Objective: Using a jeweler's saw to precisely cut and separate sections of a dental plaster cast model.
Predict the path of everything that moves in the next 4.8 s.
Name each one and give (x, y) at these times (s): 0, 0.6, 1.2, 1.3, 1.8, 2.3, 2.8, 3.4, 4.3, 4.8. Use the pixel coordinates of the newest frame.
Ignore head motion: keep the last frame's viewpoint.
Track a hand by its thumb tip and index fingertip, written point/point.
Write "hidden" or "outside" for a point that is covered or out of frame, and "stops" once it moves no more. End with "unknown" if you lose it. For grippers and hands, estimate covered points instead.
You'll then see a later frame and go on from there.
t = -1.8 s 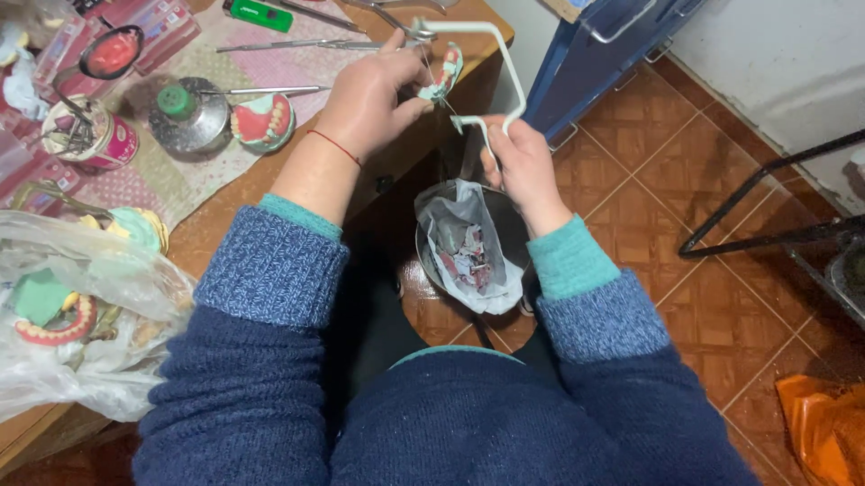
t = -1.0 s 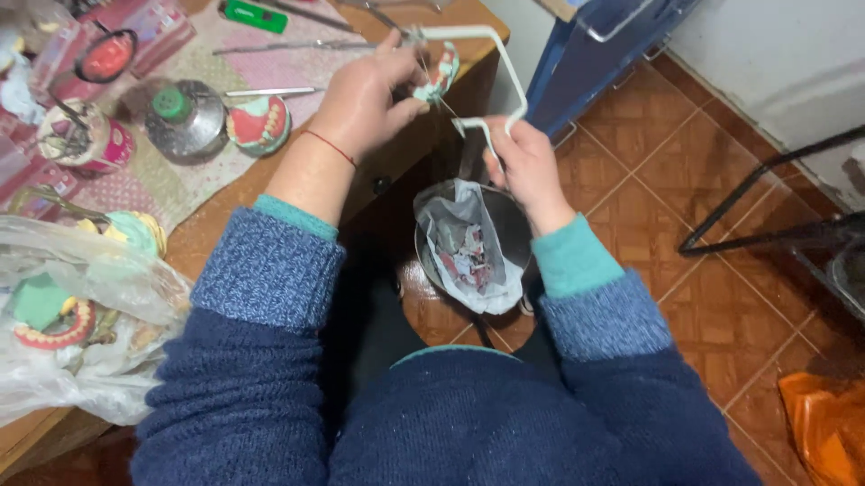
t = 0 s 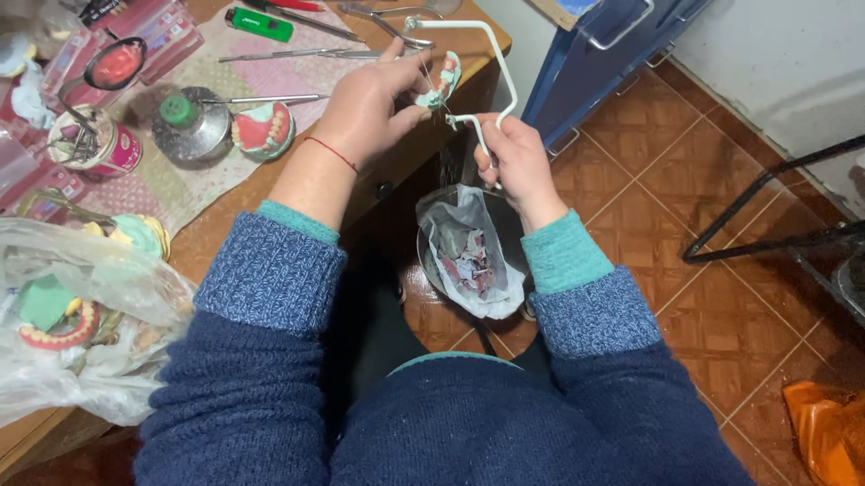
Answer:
white jeweler's saw: (508, 81) (519, 95) (504, 64) (513, 79) (522, 91) (516, 70) (518, 72) (513, 109) (492, 125) (571, 107)
green plaster dental cast with pink denture: (442, 82) (440, 79) (441, 76) (441, 81) (441, 82) (440, 81) (440, 78) (430, 85) (424, 82) (498, 96)
left hand: (420, 112)/(415, 89) (419, 112)/(413, 86) (420, 112)/(415, 89) (418, 111)/(414, 87) (420, 117)/(414, 91) (420, 113)/(413, 89) (419, 113)/(415, 85) (413, 120)/(408, 72) (418, 120)/(394, 85) (455, 119)/(469, 113)
right hand: (488, 123)/(471, 124) (497, 131)/(479, 130) (486, 108)/(466, 105) (495, 122)/(475, 117) (502, 131)/(485, 125) (498, 112)/(480, 104) (498, 113)/(479, 108) (493, 145)/(481, 132) (485, 163)/(481, 142) (597, 148)/(586, 117)

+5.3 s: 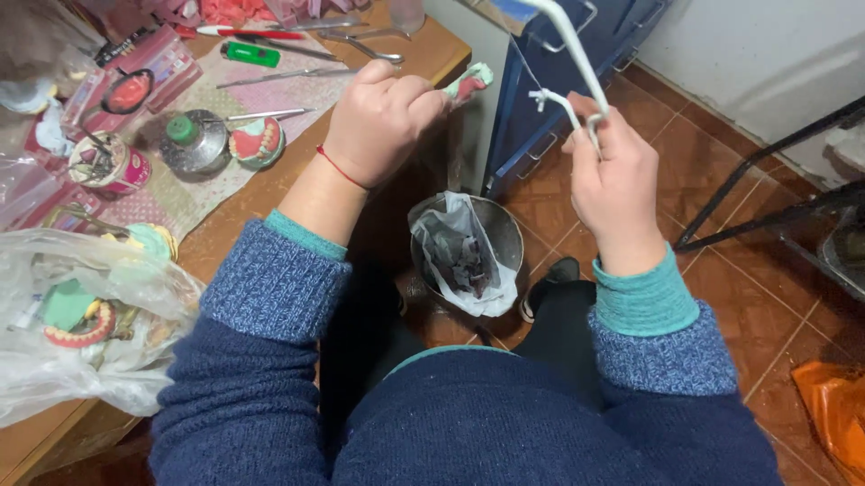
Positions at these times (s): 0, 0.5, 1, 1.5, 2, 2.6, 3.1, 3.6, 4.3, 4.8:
white jeweler's saw: (585, 73) (576, 91) (536, 102) (542, 102) (551, 110) (485, 103) (489, 106) (479, 112) (481, 104) (489, 113)
green plaster dental cast with pink denture: (469, 82) (401, 66) (411, 73) (413, 79) (402, 75) (404, 83) (408, 79) (410, 79) (411, 73) (412, 80)
left hand: (436, 100)/(438, 99) (403, 104)/(375, 81) (406, 118)/(377, 78) (411, 129)/(404, 28) (417, 114)/(387, 41) (411, 129)/(378, 53) (420, 129)/(378, 43) (423, 127)/(388, 54) (420, 113)/(390, 54) (423, 123)/(389, 57)
right hand: (579, 129)/(569, 103) (554, 145)/(549, 119) (515, 154)/(506, 137) (514, 154)/(510, 136) (522, 157)/(518, 142) (471, 144)/(461, 138) stops

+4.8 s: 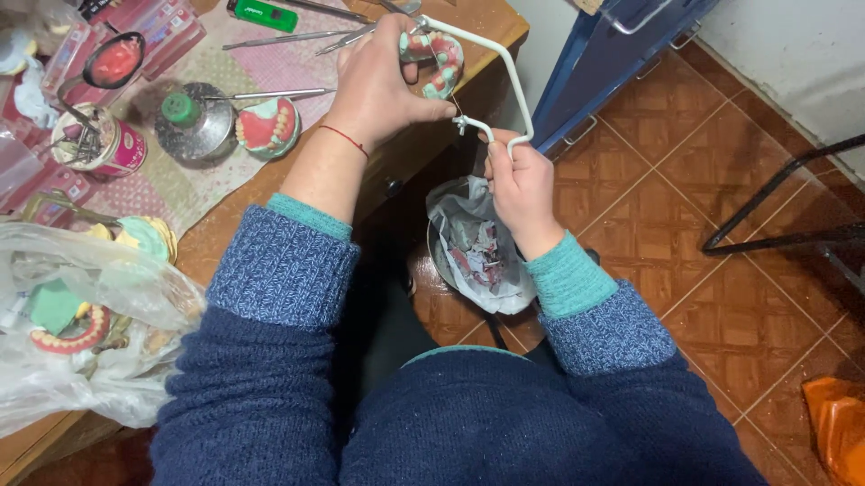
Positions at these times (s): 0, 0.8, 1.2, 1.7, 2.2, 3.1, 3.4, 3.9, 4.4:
white jeweler's saw: (522, 108) (574, 96) (520, 95) (516, 99) (513, 114) (503, 109) (503, 104) (507, 108) (514, 117)
left hand: (445, 113)/(411, 33) (438, 108)/(399, 29) (440, 109)/(421, 76) (437, 103)/(424, 77) (445, 99)/(431, 79) (446, 102)/(431, 73) stops
right hand: (493, 144)/(482, 139) (524, 138)/(511, 128) (495, 143)/(492, 125) (494, 145)/(486, 132) (492, 153)/(486, 136) (487, 146)/(484, 132) (487, 139)/(485, 126) (490, 140)/(487, 125) (496, 146)/(489, 131)

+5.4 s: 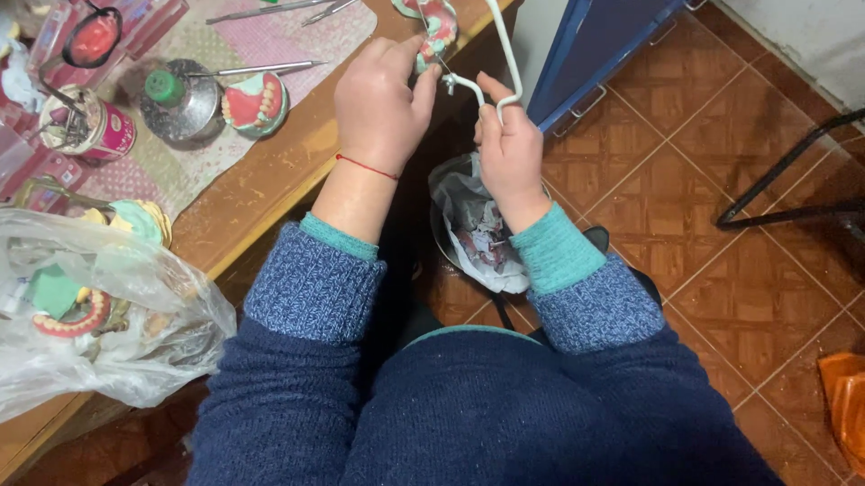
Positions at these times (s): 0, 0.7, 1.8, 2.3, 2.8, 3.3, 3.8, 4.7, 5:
right hand: (487, 110)/(481, 81) (481, 110)/(475, 80) (489, 114)/(486, 82) (483, 99)/(480, 64) (494, 108)/(492, 73) (498, 120)/(495, 90) (488, 105)/(485, 74) stops

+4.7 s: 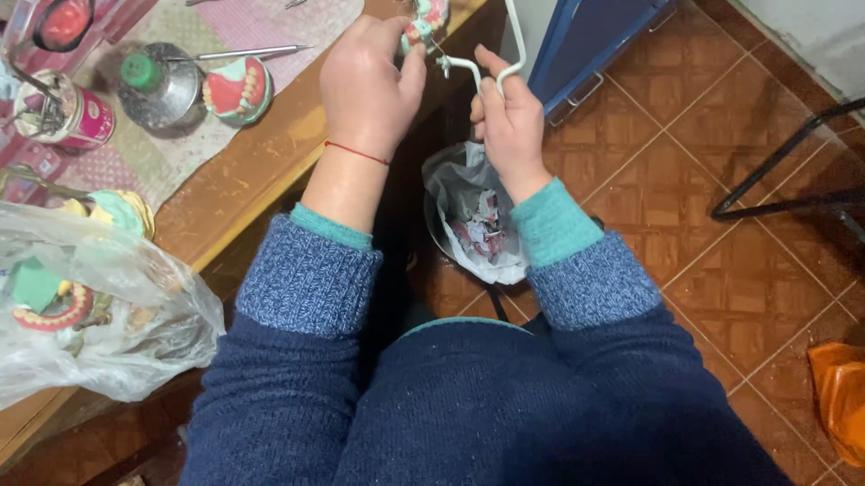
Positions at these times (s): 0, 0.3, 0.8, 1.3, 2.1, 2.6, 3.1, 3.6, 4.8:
white jeweler's saw: (518, 43) (516, 47) (515, 46) (520, 69) (517, 69) (513, 60) (511, 53) (508, 65) (632, 83)
green plaster dental cast with pink denture: (426, 19) (424, 19) (422, 14) (423, 17) (423, 18) (424, 19) (421, 12) (420, 20) (483, 48)
left hand: (422, 53)/(411, 33) (419, 52)/(408, 33) (420, 53)/(409, 33) (420, 56)/(408, 36) (420, 52)/(407, 33) (419, 56)/(407, 38) (419, 51)/(409, 32) (418, 54)/(403, 35) (438, 75)/(459, 43)
right hand: (486, 86)/(480, 57) (485, 89)/(478, 60) (484, 91)/(477, 61) (488, 112)/(479, 86) (484, 111)/(474, 86) (478, 105)/(468, 80) (477, 99)/(467, 74) (479, 109)/(471, 82) (577, 129)/(580, 96)

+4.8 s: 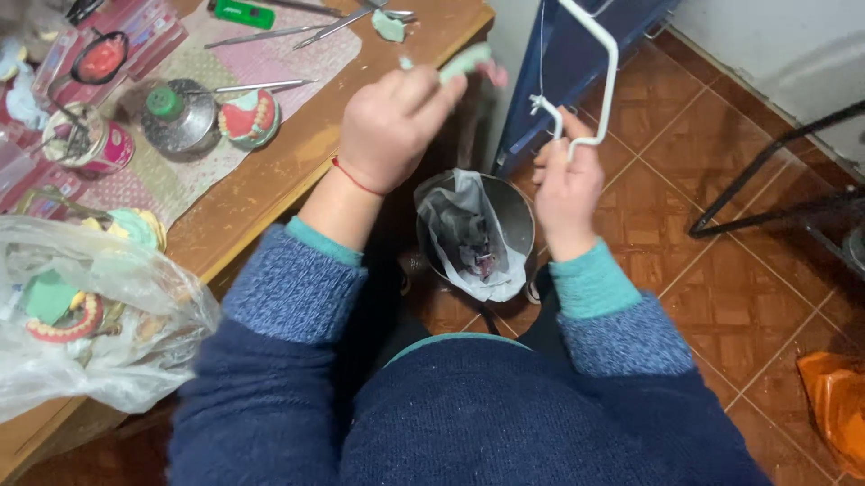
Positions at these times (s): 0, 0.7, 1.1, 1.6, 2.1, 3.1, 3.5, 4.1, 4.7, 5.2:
white jeweler's saw: (608, 97) (612, 104) (627, 85) (703, 24) outside outside stops
green plaster dental cast with pink denture: (472, 66) (519, 118) (516, 126) (426, 110) (393, 149) (330, 155) (335, 148) (336, 134) (335, 129) (364, 137)
green plaster chunk: (388, 26) (388, 26) (388, 26) (388, 26) (388, 26) (388, 26) (388, 26) (384, 31) (425, 19) (435, 97)
left hand: (431, 90)/(450, 61) (482, 126)/(499, 116) (482, 135)/(492, 128) (408, 150)/(407, 116) (361, 172)/(374, 139) (288, 172)/(299, 143) (307, 163)/(306, 137) (320, 144)/(297, 124) (364, 153)/(322, 122) (367, 163)/(350, 141)
right hand: (561, 140)/(562, 111) (645, 145)/(629, 128) (649, 140)/(632, 130) (676, 84)/(674, 54) outside (438, 35)/(429, 32) (444, 88)/(442, 93) (400, 40)/(380, 7) (432, 28)/(443, 9) (446, 103)/(438, 59)

